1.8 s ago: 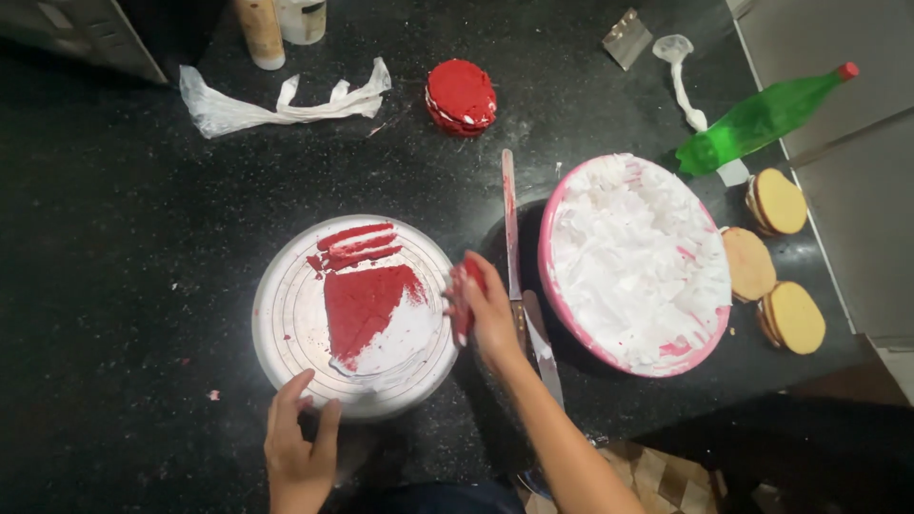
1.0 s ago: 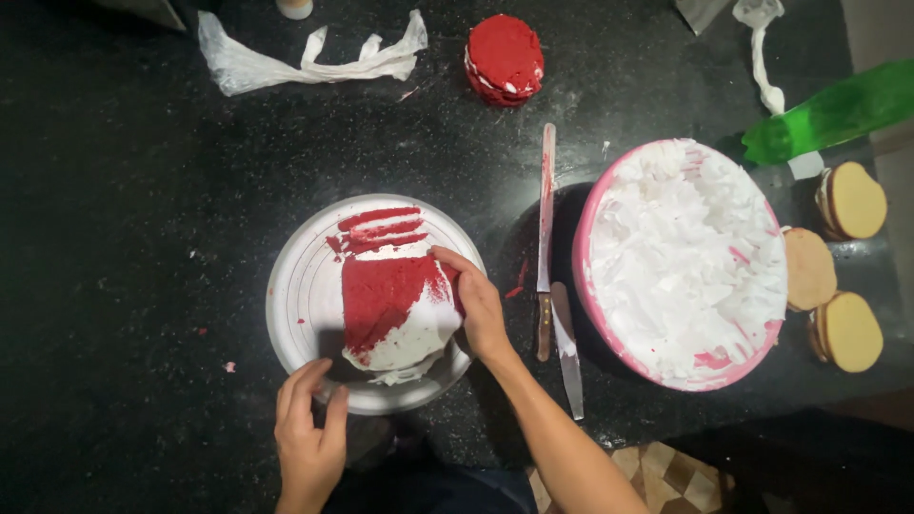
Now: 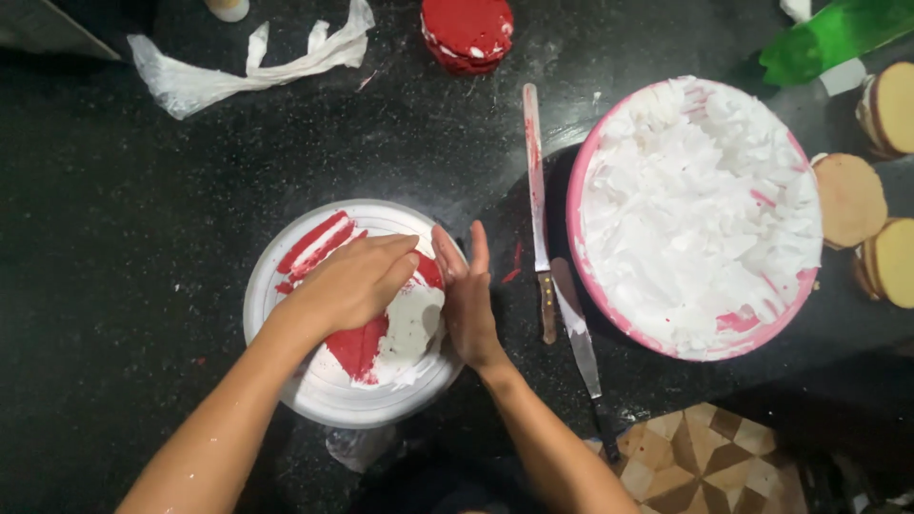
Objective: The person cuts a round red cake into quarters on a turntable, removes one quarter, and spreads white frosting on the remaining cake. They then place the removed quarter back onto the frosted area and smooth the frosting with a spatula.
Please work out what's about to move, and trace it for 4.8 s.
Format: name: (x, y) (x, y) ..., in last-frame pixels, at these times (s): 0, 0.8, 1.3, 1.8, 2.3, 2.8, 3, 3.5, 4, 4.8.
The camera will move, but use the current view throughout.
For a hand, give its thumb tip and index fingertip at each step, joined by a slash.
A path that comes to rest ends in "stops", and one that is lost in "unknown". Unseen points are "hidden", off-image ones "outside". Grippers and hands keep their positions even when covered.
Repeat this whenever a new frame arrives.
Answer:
round silver cake turntable: (357, 314) (357, 314) (357, 314) (357, 314) (332, 297) (343, 296) (335, 295) (339, 303) (326, 304) (217, 435)
large red cake with white frosting: (383, 327) (326, 299) stops
red layered cake slice: (427, 268) (175, 360) stops
red layered cake slice: (317, 244) (317, 244) (335, 234) (336, 320) (446, 382) (425, 305) (397, 272) (362, 277) (337, 276) (269, 327)
left hand: (409, 257)/(411, 238) (344, 209)/(347, 183) (329, 258)/(319, 218) (346, 334)/(357, 290) (247, 368)/(208, 336) (302, 388)/(280, 362) (303, 389)/(282, 365) (312, 392)/(294, 368) (308, 393)/(304, 372) (217, 319)/(219, 280)
right hand: (486, 273)/(479, 227) (516, 275)/(493, 239) (509, 272)/(490, 242) (477, 328)/(457, 272) (498, 339)/(448, 320) (456, 270)/(445, 250) (417, 259)/(416, 238) (415, 247)/(396, 229) (445, 251)/(414, 216) (427, 240)/(408, 218)

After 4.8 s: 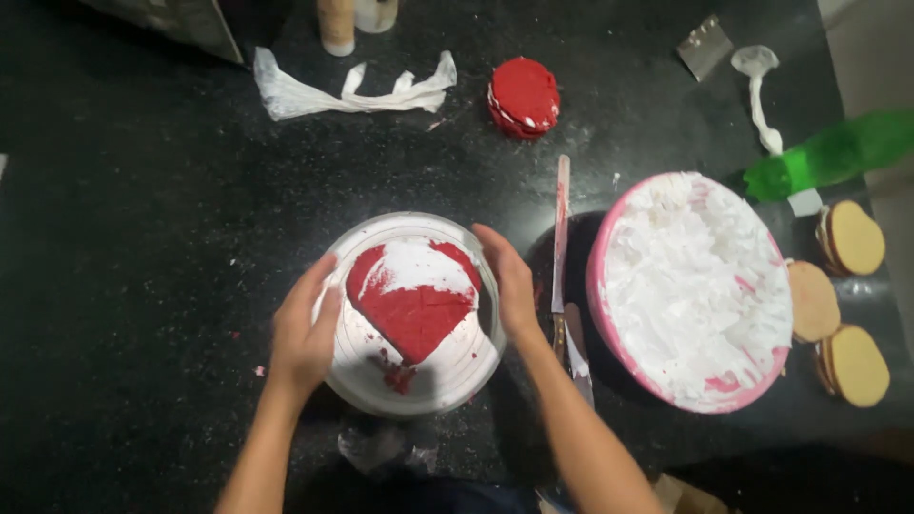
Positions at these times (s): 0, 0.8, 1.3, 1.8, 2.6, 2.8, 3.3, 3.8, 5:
large red cake with white frosting: (414, 297) (414, 297) (414, 297) (414, 297) (414, 297) (414, 297) (414, 297) (414, 297) (426, 331)
clear crumpled plastic sheet: (378, 447) (378, 447) (378, 447) hidden hidden hidden (361, 436) hidden (326, 440)
left hand: (333, 288)/(330, 256) (324, 274)/(348, 252) (333, 296)/(353, 273) (329, 279)/(349, 269) (329, 307)/(326, 282) (382, 411)/(375, 383) unknown
right hand: (511, 246)/(485, 228) (359, 323)/(382, 284) (373, 335)/(401, 290) (548, 261)/(562, 245) (628, 425)/(684, 380) (647, 384)/(693, 357) (417, 463)/(403, 438) (498, 397)/(504, 382) (451, 282)/(420, 292)

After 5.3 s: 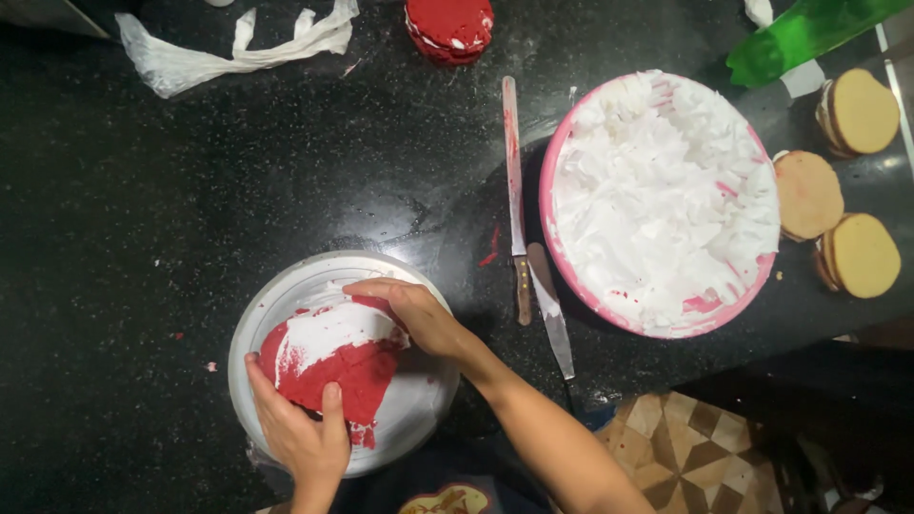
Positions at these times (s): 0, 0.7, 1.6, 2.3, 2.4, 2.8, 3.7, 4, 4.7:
large red cake with white frosting: (337, 357) (334, 380) (321, 386) (325, 370) (324, 366) (333, 344) (376, 333) (376, 333) (376, 320)
left hand: (335, 381)/(247, 359) (261, 397)/(250, 339) (266, 399)/(262, 338) (222, 423)/(217, 359) (237, 418)/(227, 354) (261, 421)/(244, 368) (265, 356)/(257, 313) (321, 313)/(316, 281) (351, 326)/(333, 286)
right hand: (389, 289)/(351, 291) (451, 297)/(415, 266) (415, 345)/(407, 281) (427, 321)/(432, 266) (436, 330)/(422, 276) (429, 338)/(411, 287) (418, 272)/(407, 254) (377, 265)/(368, 252) (384, 283)/(366, 268)

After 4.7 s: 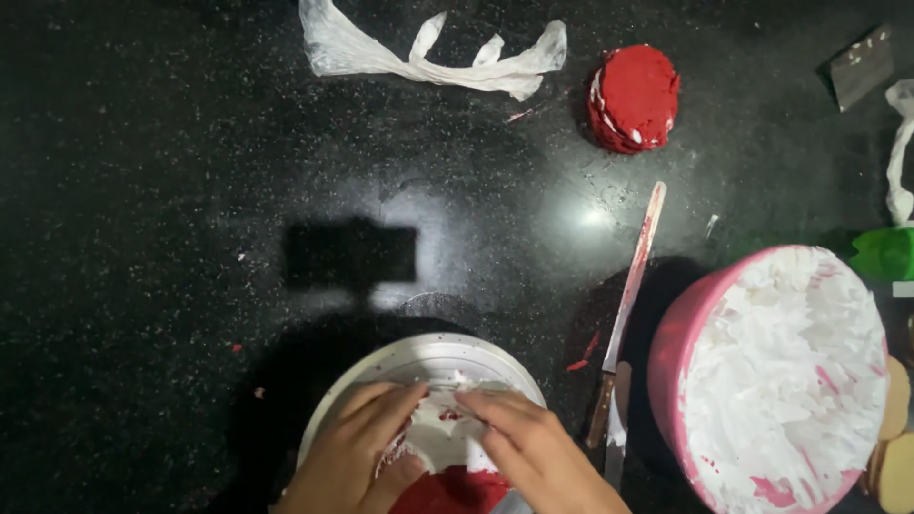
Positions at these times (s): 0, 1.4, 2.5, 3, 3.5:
large red cake with white frosting: (446, 457) (492, 334) stops
left hand: (423, 459)/(413, 388) (288, 410)/(330, 368) (319, 479)/(323, 453) unknown
right hand: (487, 439)/(464, 396) (451, 512)/(434, 411) (626, 358)/(626, 348) (505, 446)/(534, 363) (387, 455)/(380, 400)

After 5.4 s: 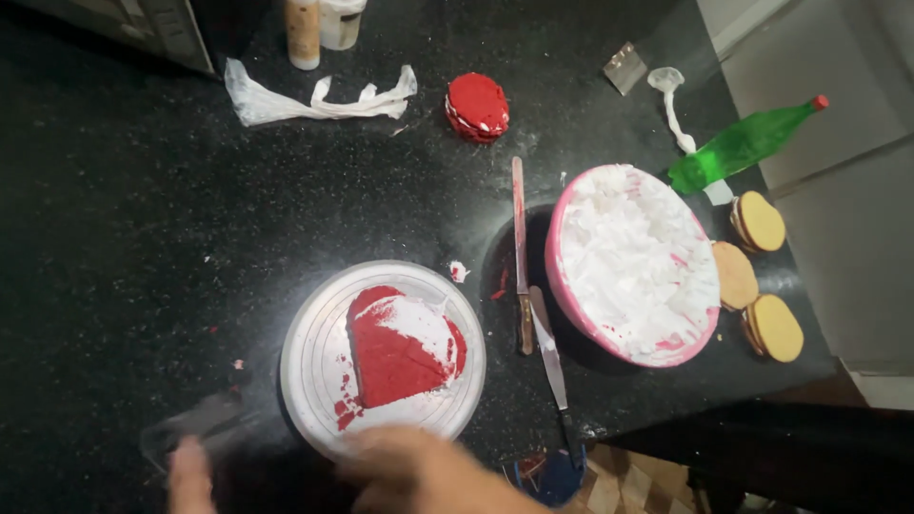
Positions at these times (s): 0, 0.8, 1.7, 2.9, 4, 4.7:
round silver cake turntable: (383, 364) (418, 314) (406, 310) (373, 356) stops
metal icing spatula with black handle: (554, 374) (546, 366) (487, 343) (460, 396) (450, 410) (454, 441)
clear crumpled plastic sheet: (200, 430) (220, 411) stops
left hand: (231, 478)/(218, 457) (341, 418)/(345, 413) (371, 416)/(376, 411) (341, 449)/(350, 446) (337, 448)/(350, 440) (349, 471)/(364, 464)
right hand: (375, 479)/(358, 451) (560, 408)/(557, 391) (537, 390)/(509, 348) (539, 428)/(494, 392) (530, 432)/(485, 408) (507, 430)/(462, 431)

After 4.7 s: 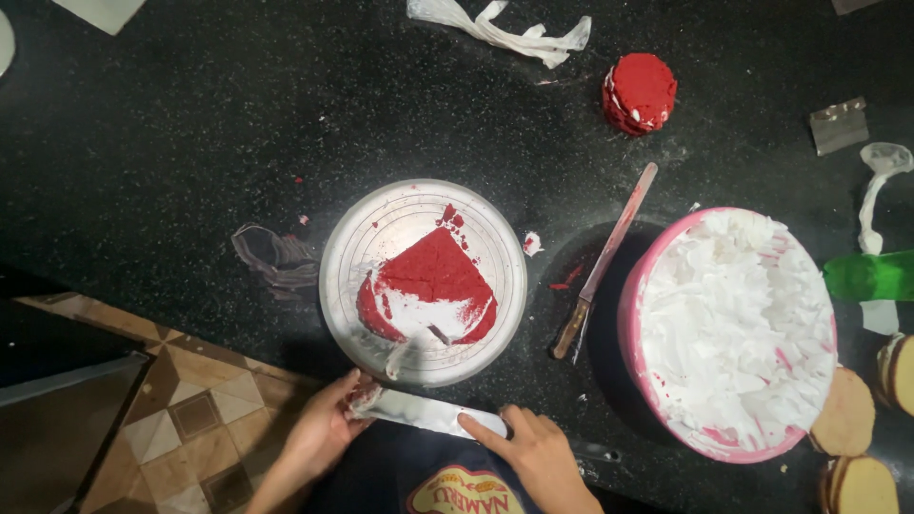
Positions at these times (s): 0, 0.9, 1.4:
metal icing spatula with black handle: (450, 418) (480, 384) (467, 416)
left hand: (346, 375)/(361, 378) (358, 382)/(368, 382) (370, 383)/(380, 386)
right hand: (508, 445)/(463, 414) (545, 457)/(516, 397) (539, 474)/(509, 420)

